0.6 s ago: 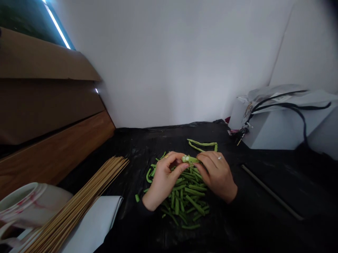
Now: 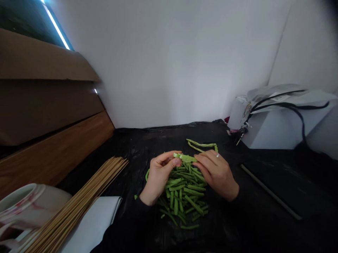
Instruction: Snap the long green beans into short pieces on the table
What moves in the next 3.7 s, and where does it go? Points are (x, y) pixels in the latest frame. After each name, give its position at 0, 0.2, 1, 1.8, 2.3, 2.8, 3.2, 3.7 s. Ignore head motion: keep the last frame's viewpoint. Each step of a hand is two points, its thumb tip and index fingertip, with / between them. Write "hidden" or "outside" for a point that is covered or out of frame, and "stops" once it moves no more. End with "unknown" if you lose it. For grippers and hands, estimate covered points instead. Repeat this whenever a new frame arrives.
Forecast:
pale green bean pod: (188, 159) (195, 151) (184, 161) (193, 161) (187, 165) (189, 163) (188, 165) (193, 169)
left hand: (180, 158)/(180, 153) (162, 148)/(160, 143) (181, 161)/(179, 157) (188, 169)/(187, 170) (176, 160)/(177, 163) (187, 168)/(185, 165) (186, 168)/(185, 171) (183, 173)/(187, 176)
right hand: (197, 163)/(192, 159) (201, 158)/(198, 156) (192, 164)/(186, 160) (194, 160)/(193, 157) (189, 169)/(186, 167) (188, 170)/(193, 166) (187, 172)/(189, 167) (194, 161)/(194, 165)

